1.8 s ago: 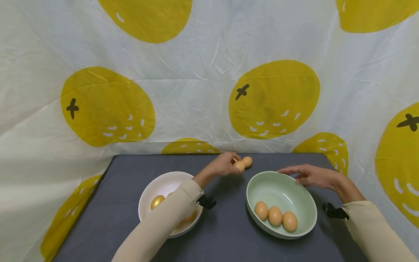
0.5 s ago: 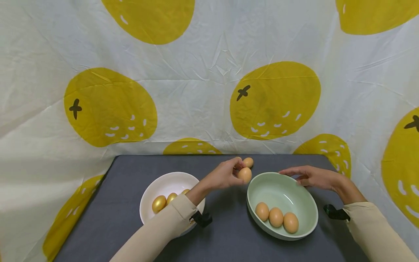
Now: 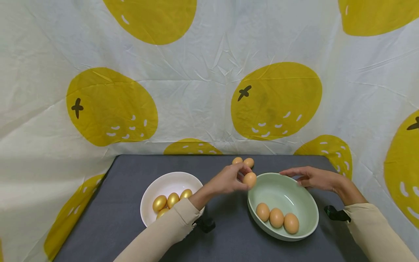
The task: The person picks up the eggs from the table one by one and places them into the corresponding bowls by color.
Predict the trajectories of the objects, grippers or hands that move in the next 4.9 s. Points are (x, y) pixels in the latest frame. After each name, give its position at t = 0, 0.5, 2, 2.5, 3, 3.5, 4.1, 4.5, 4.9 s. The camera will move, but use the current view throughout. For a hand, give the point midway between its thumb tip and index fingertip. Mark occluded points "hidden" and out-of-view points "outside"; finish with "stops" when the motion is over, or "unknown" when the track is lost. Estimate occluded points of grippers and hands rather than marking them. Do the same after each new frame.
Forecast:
brown egg: (250, 180) (258, 186) (273, 200) (275, 200) (274, 202) (272, 204) (267, 201) stops
left hand: (256, 182) (264, 188) (279, 201) (280, 202) (279, 204) (277, 203) (274, 194) (261, 177) (255, 168)

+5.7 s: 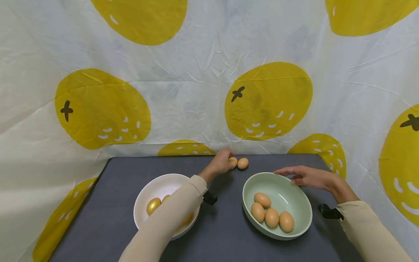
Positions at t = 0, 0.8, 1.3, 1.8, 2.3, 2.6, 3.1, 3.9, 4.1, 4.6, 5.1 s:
brown egg: (232, 162) (232, 163) (233, 163) (231, 164) (231, 160) (231, 160) (235, 164) (249, 180) (253, 184) (258, 192) (258, 192)
left hand: (239, 160) (237, 161) (239, 162) (236, 164) (236, 162) (236, 161) (241, 164) (256, 181) (259, 184) (266, 192) (265, 193)

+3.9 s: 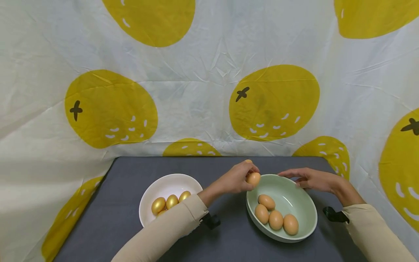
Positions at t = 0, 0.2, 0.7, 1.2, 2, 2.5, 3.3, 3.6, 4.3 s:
brown egg: (253, 179) (257, 183) (263, 191) (263, 192) (267, 196) (271, 200) (274, 192) (270, 194) (270, 194)
left hand: (260, 181) (264, 184) (270, 192) (270, 193) (275, 197) (277, 202) (275, 206) (275, 200) (265, 174)

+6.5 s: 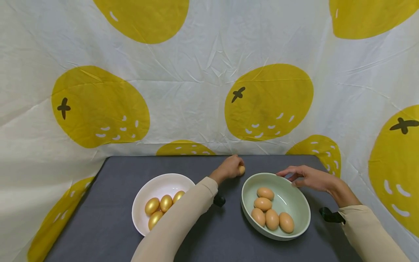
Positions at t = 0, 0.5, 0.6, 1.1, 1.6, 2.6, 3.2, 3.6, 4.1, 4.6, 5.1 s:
brown egg: (240, 170) (239, 170) (239, 170) (241, 167) (242, 168) (251, 177) (257, 183) (259, 187) (260, 191) (263, 197) hidden
left hand: (247, 169) (246, 169) (246, 169) (248, 167) (249, 169) (258, 179) (263, 185) (266, 188) (266, 193) (267, 199) unknown

